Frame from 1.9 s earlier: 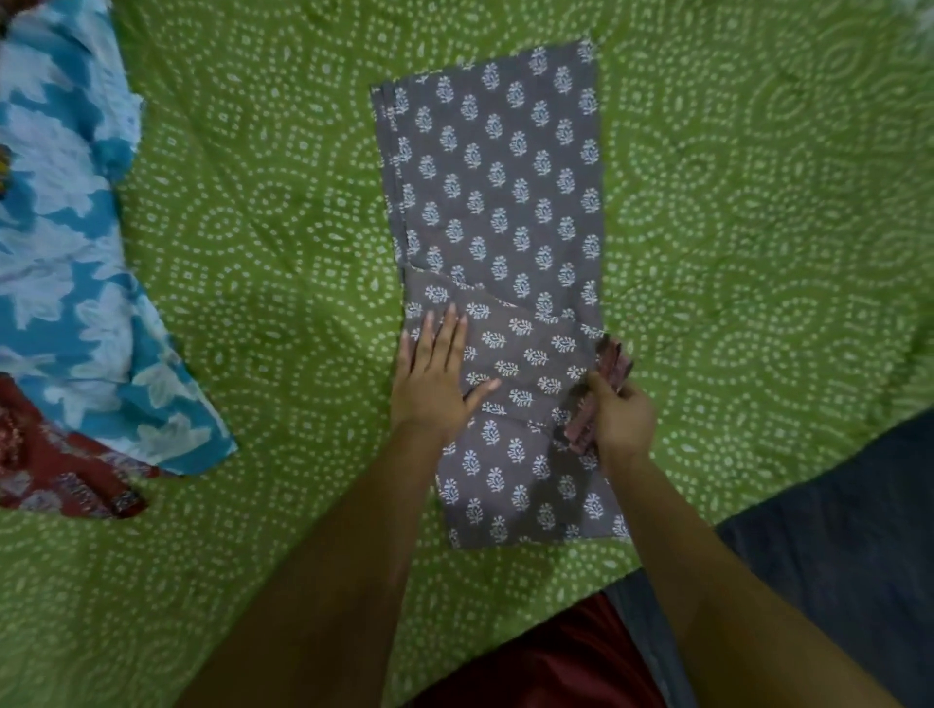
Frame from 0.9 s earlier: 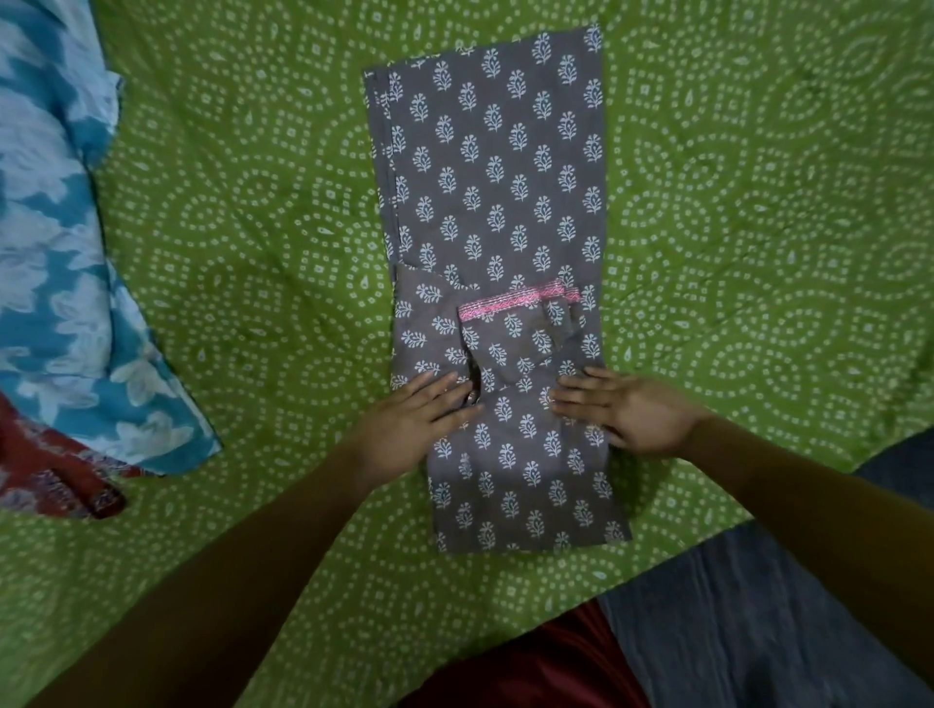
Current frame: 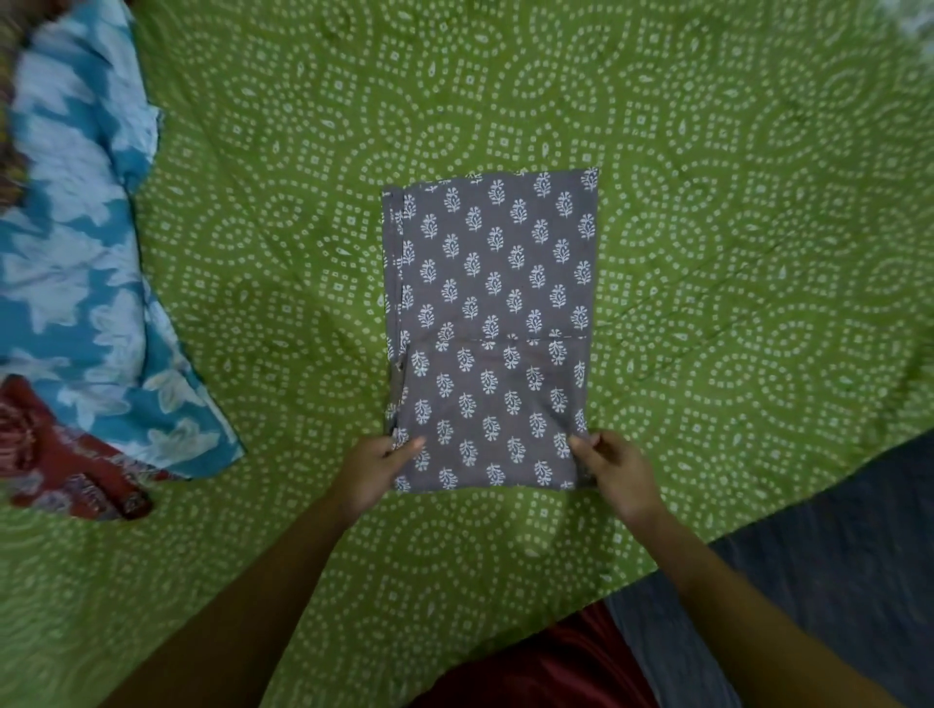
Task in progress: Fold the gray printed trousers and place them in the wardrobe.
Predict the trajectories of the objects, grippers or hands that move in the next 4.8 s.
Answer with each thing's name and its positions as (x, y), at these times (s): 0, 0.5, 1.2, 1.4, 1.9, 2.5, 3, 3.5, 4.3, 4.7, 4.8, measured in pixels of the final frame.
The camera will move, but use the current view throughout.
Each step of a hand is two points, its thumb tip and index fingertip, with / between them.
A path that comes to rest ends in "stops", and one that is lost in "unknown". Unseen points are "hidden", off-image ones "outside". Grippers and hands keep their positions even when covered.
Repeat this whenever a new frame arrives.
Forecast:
gray printed trousers: (490, 333) (489, 324) (490, 317) (498, 269) (491, 263) (492, 263) (488, 264) (491, 261) hidden hidden hidden
left hand: (430, 437)/(405, 472) (436, 348)/(423, 351) (426, 372)/(464, 341) (420, 293)/(428, 295) (431, 316)/(421, 326) (479, 277)/(473, 242) (471, 245)/(430, 198) (439, 306)/(381, 263) unknown
right hand: (569, 439)/(581, 458) (564, 344)/(579, 351) (577, 352)/(537, 338) (560, 289)/(563, 294) (565, 311)/(566, 316) (535, 267)/(540, 233) (519, 251)/(551, 204) (540, 258)/(546, 253) unknown

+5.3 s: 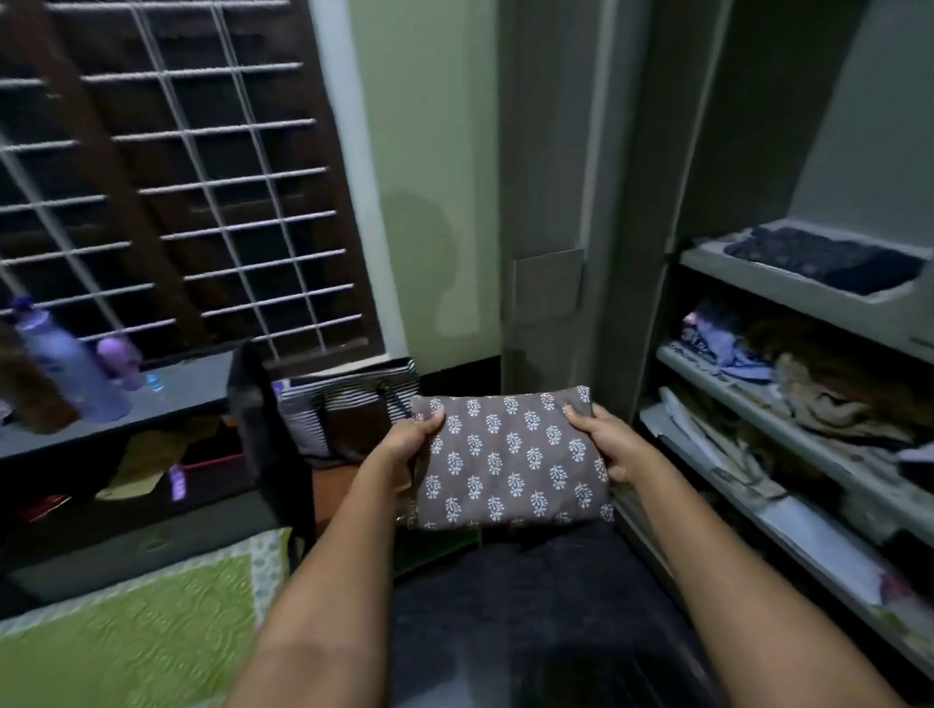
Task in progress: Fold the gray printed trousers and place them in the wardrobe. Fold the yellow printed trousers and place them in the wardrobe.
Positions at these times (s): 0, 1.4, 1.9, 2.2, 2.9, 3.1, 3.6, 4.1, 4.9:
gray printed trousers: (508, 460) (831, 235) (824, 268) (826, 266) (786, 233) (786, 233) (786, 233) hidden hidden
left hand: (454, 408)/(459, 422) (797, 189)/(783, 192) (831, 246)/(828, 232) (830, 245)/(809, 224) (767, 184)/(772, 198) (746, 208)/(758, 216) (899, 206)/outside outside unknown
right hand: (565, 409)/(564, 407) (910, 217)/outside (847, 249)/(881, 244) (851, 249)/(905, 249) (845, 218)/(872, 242) (830, 248)/(860, 273) outside outside unknown

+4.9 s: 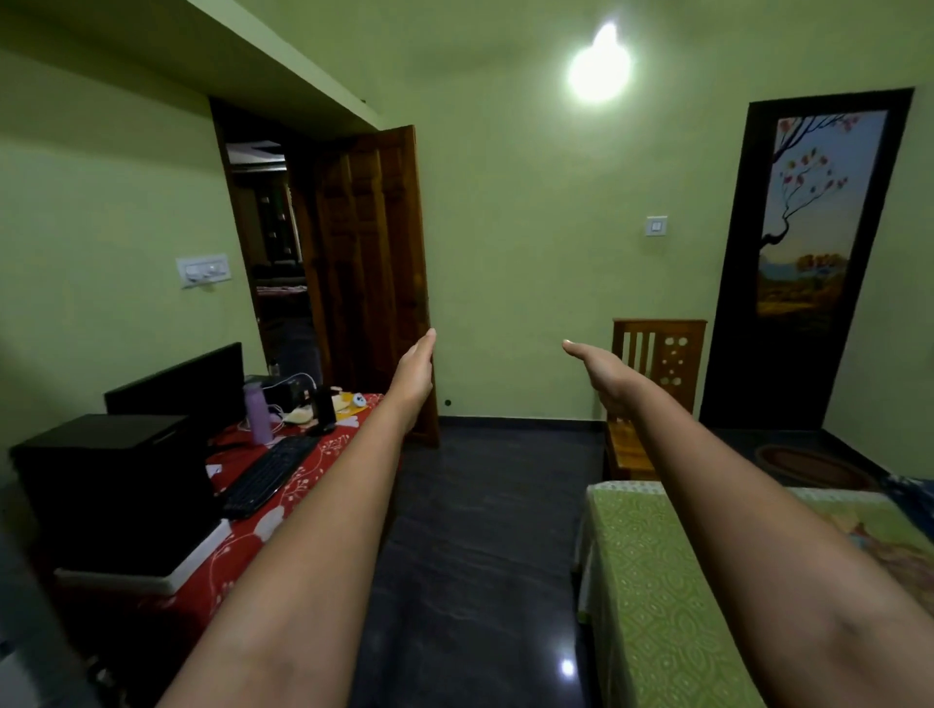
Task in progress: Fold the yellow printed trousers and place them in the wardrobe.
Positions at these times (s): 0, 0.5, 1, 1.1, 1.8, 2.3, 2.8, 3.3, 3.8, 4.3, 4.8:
yellow floral printed trousers: (897, 559) (897, 559) (897, 559) (897, 559) (897, 559) (897, 559) (897, 559) outside (902, 505) (827, 445) (758, 400)
left hand: (436, 333)/(437, 335) (461, 284)/(459, 288) (509, 273)/(509, 276) (526, 267)/(525, 270) (731, 261)/(741, 266) (809, 277)/(824, 285) (816, 437)/(825, 440) (776, 530)/(811, 534) (840, 504)/(828, 518) (838, 416)/(837, 422) (790, 348)/(813, 355)
right hand: (562, 343)/(570, 347) (546, 296)/(553, 304) (567, 285)/(576, 292) (582, 277)/(590, 284) (796, 277)/(813, 283) (863, 312)/(889, 318) (848, 482)/(839, 471) (856, 565)/(868, 589) (839, 522)/(843, 518) (826, 466)/(870, 468) (831, 350)/(820, 358)

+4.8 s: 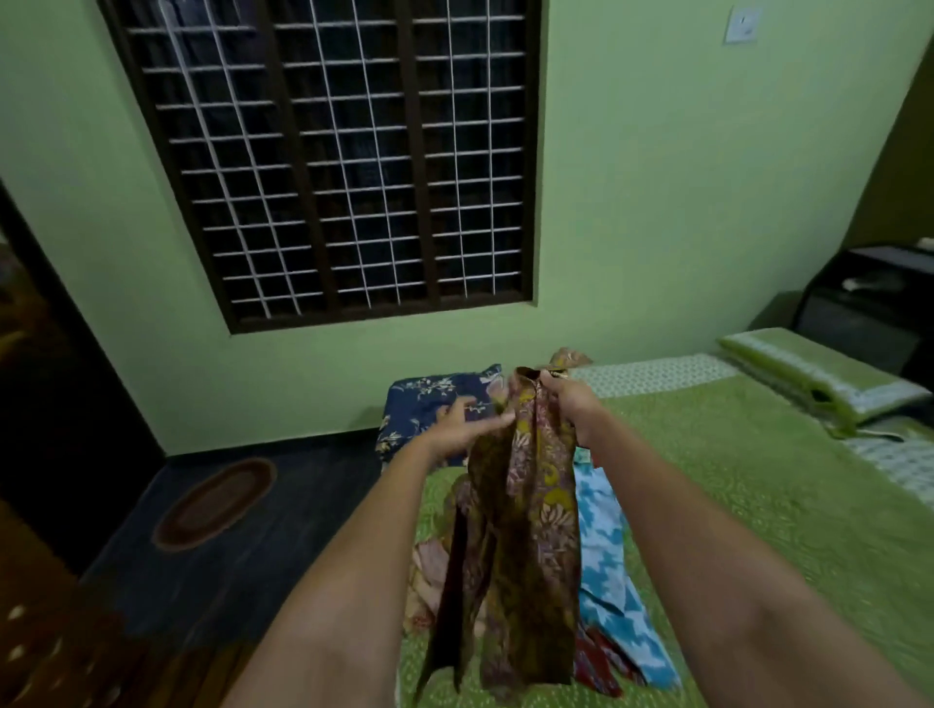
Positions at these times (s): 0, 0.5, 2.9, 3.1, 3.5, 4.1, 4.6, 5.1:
yellow floral printed trousers: (518, 526) (566, 507) (546, 488) (570, 506) (559, 528) (572, 538) (588, 519) (571, 492)
left hand: (513, 415)/(474, 399) (530, 432)/(552, 447) (563, 378)/(566, 382) (600, 406)/(586, 427) (542, 420)/(559, 430) (571, 406)/(577, 421) (593, 392)/(602, 406) (560, 373)/(572, 378)
right hand: (536, 377)/(526, 398) (571, 380)/(561, 416) (617, 352)/(577, 379) (592, 361)/(567, 391) (611, 442)/(610, 446) (621, 447)/(621, 458) (647, 422)/(637, 443) (596, 446)/(590, 467)

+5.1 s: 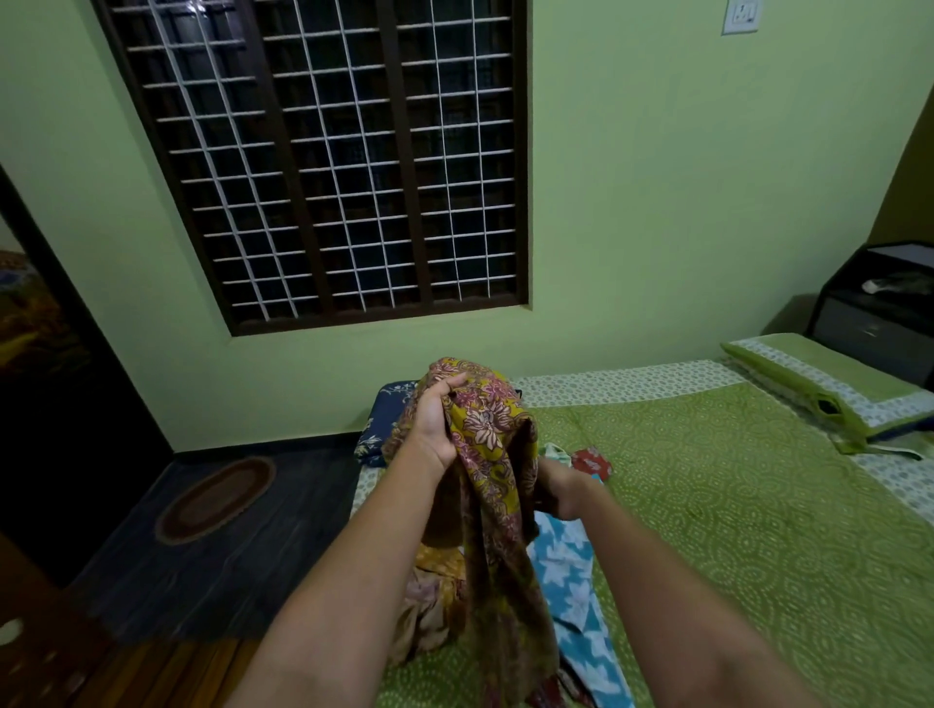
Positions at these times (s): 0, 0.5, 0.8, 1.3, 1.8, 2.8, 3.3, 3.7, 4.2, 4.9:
yellow floral printed trousers: (493, 504) (481, 533) (484, 524) (481, 512) (481, 544) (477, 462) (492, 442) (517, 439) (474, 455) (458, 484)
left hand: (466, 380)/(484, 385) (374, 401)/(380, 421) (337, 396)/(327, 394) (320, 398)/(304, 389) (327, 432)/(308, 445) (288, 329)/(291, 333) (475, 194)/(483, 192) (487, 221)/(497, 202) (464, 249)/(460, 245) (447, 289)/(437, 292)
right hand: (515, 456)/(503, 479) (585, 398)/(576, 424) (585, 371)/(590, 380) (606, 370)/(602, 380) (600, 410)/(621, 424) (632, 308)/(633, 313) (477, 203)/(482, 196) (485, 211)/(489, 209) (454, 277)/(475, 283) (460, 324)/(452, 341)

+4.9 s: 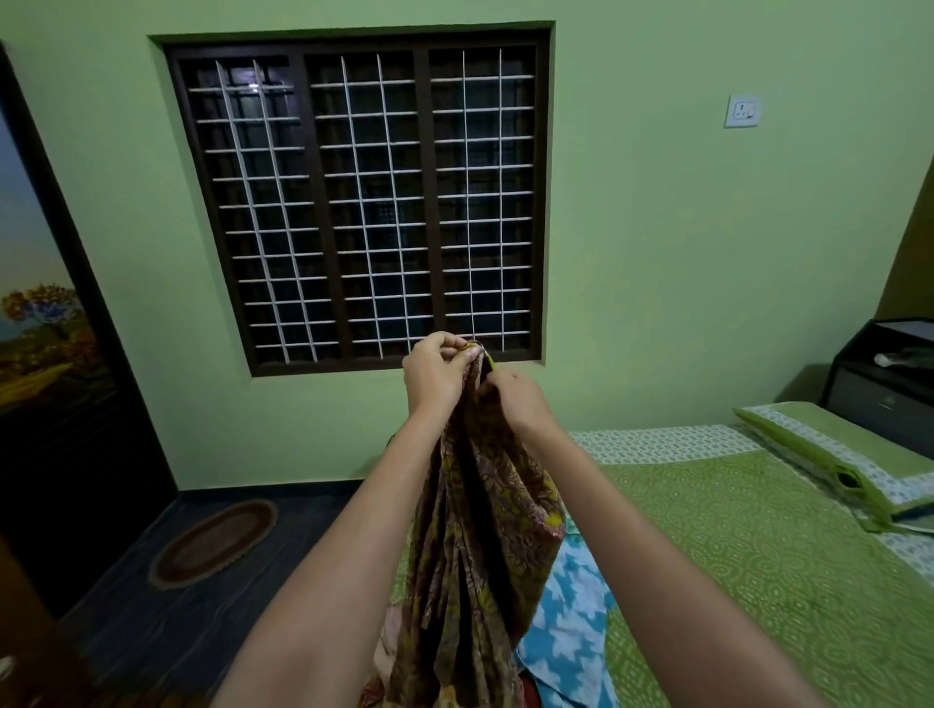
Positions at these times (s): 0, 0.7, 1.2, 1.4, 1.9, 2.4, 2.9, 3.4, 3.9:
yellow floral printed trousers: (479, 533) (481, 558) (490, 536) (524, 564) (782, 691) outside (891, 530) (834, 606) (809, 648)
left hand: (477, 345)/(467, 348) (417, 387)/(409, 392) (440, 405)/(436, 402) (480, 418)/(477, 420) (695, 503)/(691, 499) (858, 479)/(864, 478) (819, 437)/(821, 439) (802, 687)/(811, 681) outside
right hand: (488, 378)/(480, 393) (520, 454)/(527, 444) (590, 426)/(602, 421) (634, 464)/(641, 465) outside outside outside outside outside

